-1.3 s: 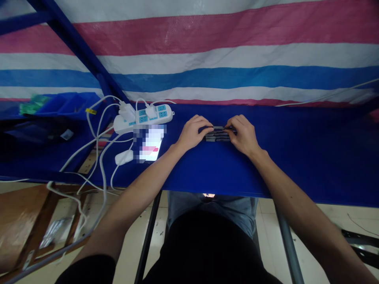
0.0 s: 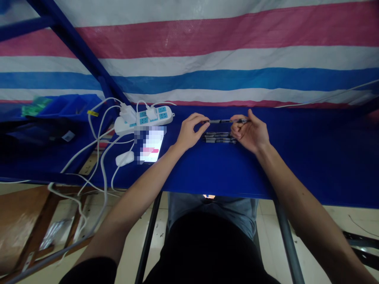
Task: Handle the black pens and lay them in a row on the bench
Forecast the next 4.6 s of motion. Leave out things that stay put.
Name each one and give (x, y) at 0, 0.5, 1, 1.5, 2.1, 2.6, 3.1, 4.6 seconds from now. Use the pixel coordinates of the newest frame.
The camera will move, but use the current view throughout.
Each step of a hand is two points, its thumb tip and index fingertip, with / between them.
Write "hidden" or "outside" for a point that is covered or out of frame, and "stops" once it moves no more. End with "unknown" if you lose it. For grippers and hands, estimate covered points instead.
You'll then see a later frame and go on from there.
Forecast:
black pen: (227, 121) (226, 121) (225, 120) (220, 128) hidden hidden hidden hidden
left hand: (209, 123)/(210, 121) (210, 125)/(211, 124) (208, 123)/(209, 121) (207, 128)/(209, 126) (212, 134)/(216, 131) (213, 135)/(218, 131) (218, 145)/(221, 134) (215, 144)/(212, 142)
right hand: (251, 105)/(231, 121) (258, 104)/(237, 122) (243, 112)/(230, 119) (227, 128)/(227, 128) (220, 142)/(222, 132) (221, 146)/(225, 143) stops

